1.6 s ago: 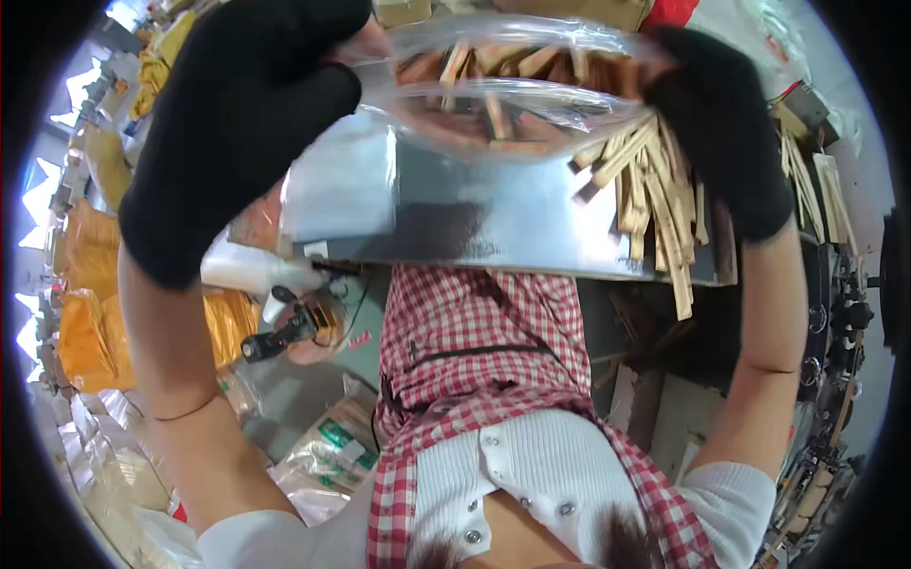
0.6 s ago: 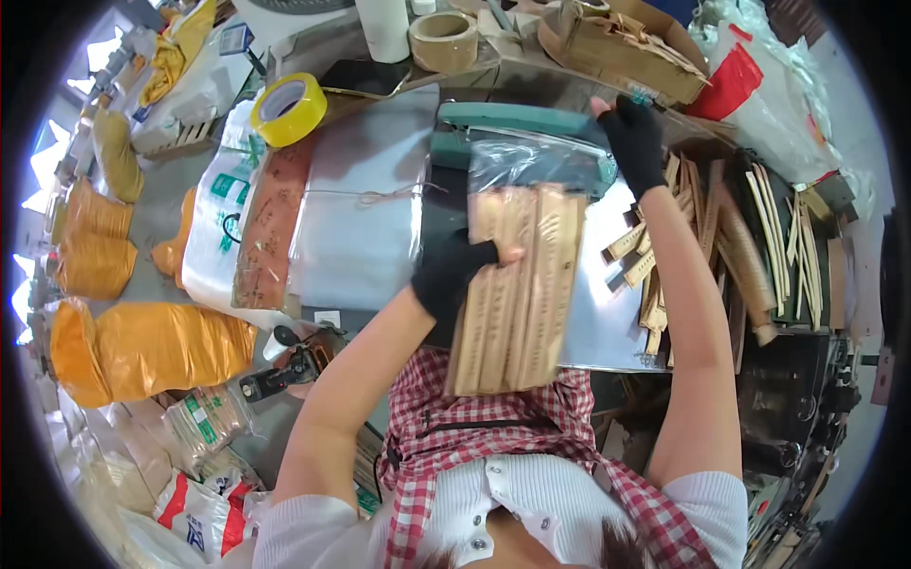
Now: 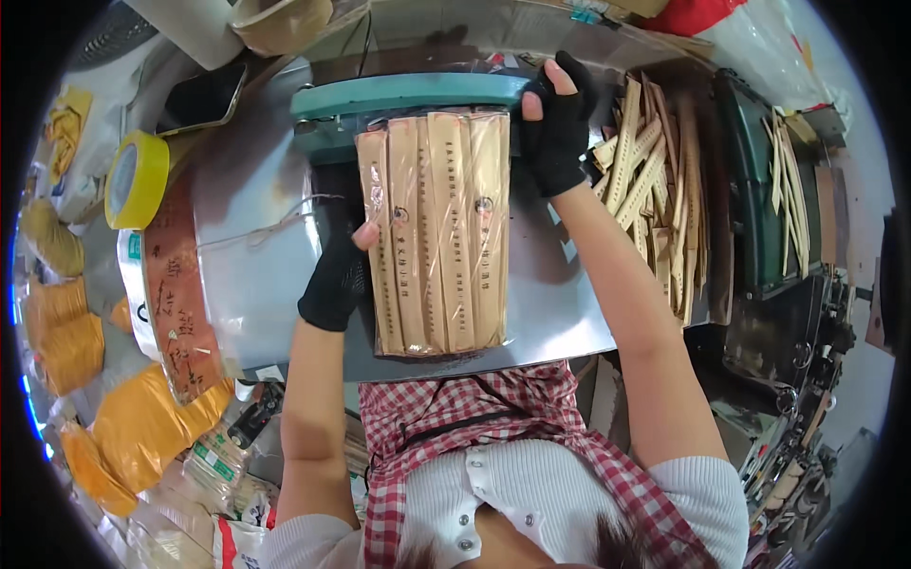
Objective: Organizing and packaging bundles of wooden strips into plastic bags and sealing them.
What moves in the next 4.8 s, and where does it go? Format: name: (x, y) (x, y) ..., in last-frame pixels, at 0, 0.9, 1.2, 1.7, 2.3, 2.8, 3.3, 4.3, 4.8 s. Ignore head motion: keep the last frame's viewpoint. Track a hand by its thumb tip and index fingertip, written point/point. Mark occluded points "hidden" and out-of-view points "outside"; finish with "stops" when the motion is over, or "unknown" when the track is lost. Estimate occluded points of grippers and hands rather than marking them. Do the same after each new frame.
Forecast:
clear plastic bag filled with wooden strips: (436, 235) (376, 301) (367, 314) stops
bundle of printed wooden strips: (648, 192) (648, 192) (648, 192) (635, 208) (615, 237) (623, 241) (573, 341) (632, 313) (663, 304)
left hand: (369, 217)/(397, 206) (495, 279)/(495, 232) (580, 187)/(539, 147) (630, 168)/(585, 134) (484, 304)/(455, 270) (568, 172)/(529, 157) (541, 338)/(526, 303) (603, 331)/(570, 247) (604, 355)/(584, 155)
right hand: (525, 92)/(549, 61) (755, 144)/(775, 140) (750, 175)/(759, 162) (660, 192)/(668, 180) (576, 358)/(613, 336) (670, 323)/(676, 293) (587, 354)/(595, 311) (621, 356)/(604, 242) (598, 359)/(645, 167)

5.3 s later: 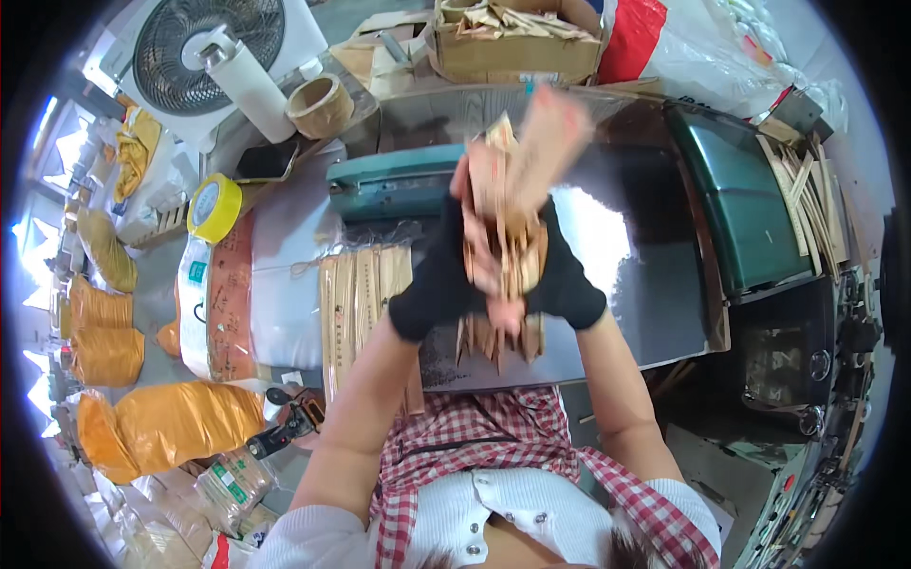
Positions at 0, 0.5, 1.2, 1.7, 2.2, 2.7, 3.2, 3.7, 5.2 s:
bundle of printed wooden strips: (504, 242) (469, 373) (485, 377) (497, 386) (478, 347) (495, 246) (476, 256) (443, 420) (427, 410)
left hand: (515, 315)/(471, 165) (486, 323)/(474, 290) (486, 330)/(457, 287) (510, 337)/(503, 316) (478, 412)/(415, 209) (528, 316)/(463, 181) (508, 342)/(454, 218) (441, 385)/(494, 334) (301, 332)/(309, 330)
right hand: (495, 311)/(521, 181) (460, 349)/(499, 293) (577, 309)/(599, 285) (507, 352)/(512, 315) (497, 390)/(557, 208) (485, 312)/(546, 194) (461, 326)/(531, 218) (460, 367)/(425, 303) (415, 321)/(412, 313)

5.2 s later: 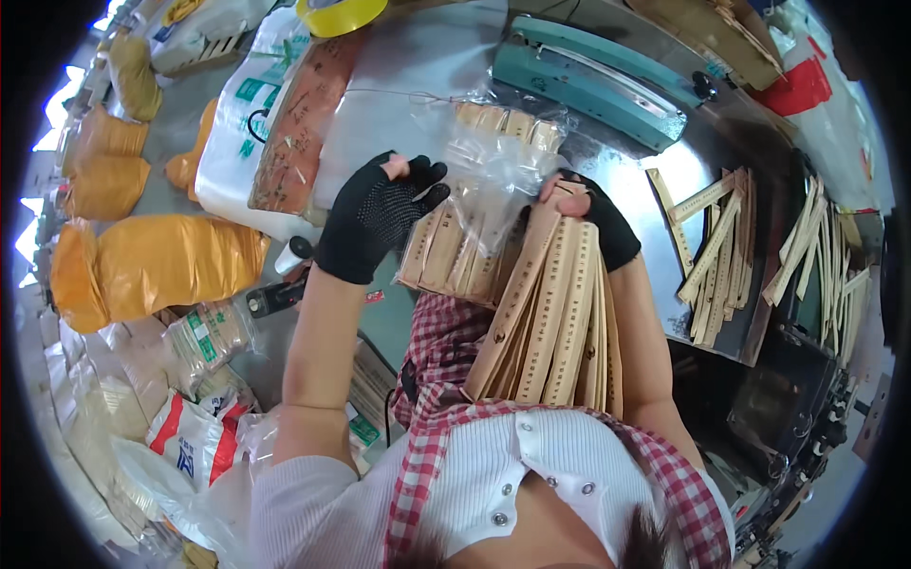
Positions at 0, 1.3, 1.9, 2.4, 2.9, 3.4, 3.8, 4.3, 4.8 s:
bundle of printed wooden strips: (555, 306) (565, 310) (664, 356) (611, 341) (613, 295) (586, 191) (599, 182) (575, 201) (570, 230)
clear plastic bag: (481, 174) (571, 291) (668, 349) (618, 332) (607, 284) (586, 185) (599, 178) (576, 194) (572, 224)
clear plastic bag: hidden hidden hidden hidden hidden hidden hidden (640, 240) (666, 279)
left hand: (415, 172)/(421, 174) (487, 354)/(500, 326) (552, 348)/(564, 312) (632, 166)/(635, 141) (594, 264)/(598, 218) (615, 142)/(612, 139) (606, 137)/(602, 134) (569, 164)/(566, 142) (570, 235)/(577, 188)
right hand: (560, 207)/(544, 198) (587, 366)/(600, 342) (684, 373)/(705, 373) (748, 262)/(777, 239) (666, 247)/(686, 241) (685, 69)/(694, 68) (669, 114)/(694, 101) (646, 227)/(669, 201) (740, 268)/(723, 263)

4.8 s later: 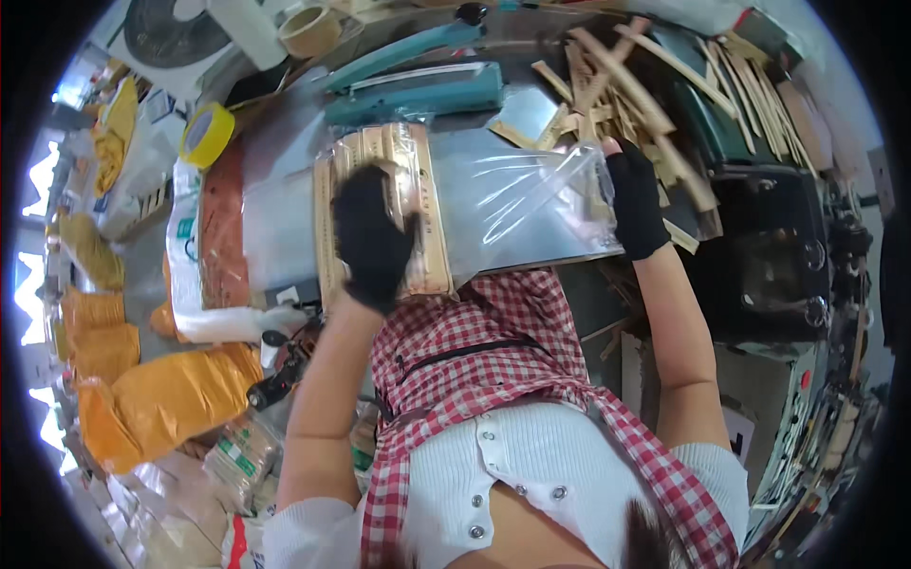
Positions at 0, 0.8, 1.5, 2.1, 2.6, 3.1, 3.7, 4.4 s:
bundle of printed wooden strips: (399, 211) (416, 186) stops
clear plastic bag: (399, 205) (416, 183) stops
clear plastic bag: (534, 199) (549, 116) (398, 149) (386, 154) stops
bundle of printed wooden strips: (605, 114) (605, 114) (605, 114) (587, 143) (593, 122) (555, 141) (519, 192) (530, 187)
left hand: (420, 215)/(392, 176) (412, 109)/(437, 104) (365, 212)/(353, 180) (560, 82)/(530, 94) (557, 102)/(511, 101) (577, 123)/(555, 120) (514, 208)/(465, 179) (548, 150)/(548, 165)
right hand: (608, 142)/(593, 152) (651, 64)/(622, 56) (722, 68)/(736, 56) (604, 102)/(612, 88) (629, 149)/(634, 143) (574, 137)/(587, 130) (549, 164)/(555, 150) (543, 169)/(552, 167)

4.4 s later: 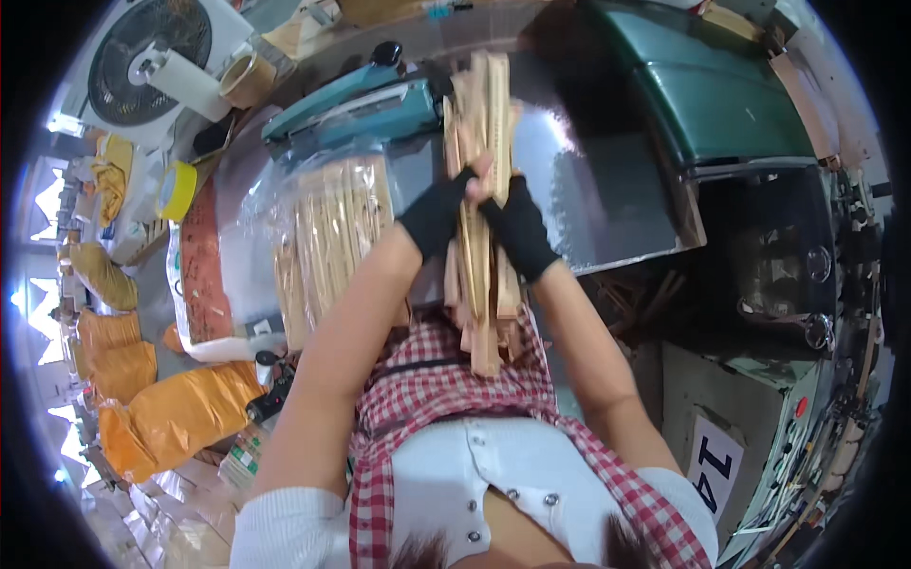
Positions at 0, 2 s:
bundle of printed wooden strips: (481, 211) (495, 152)
left hand: (493, 172)/(500, 185) (464, 167)/(411, 63)
right hand: (490, 193)/(509, 185) (449, 185)/(479, 85)

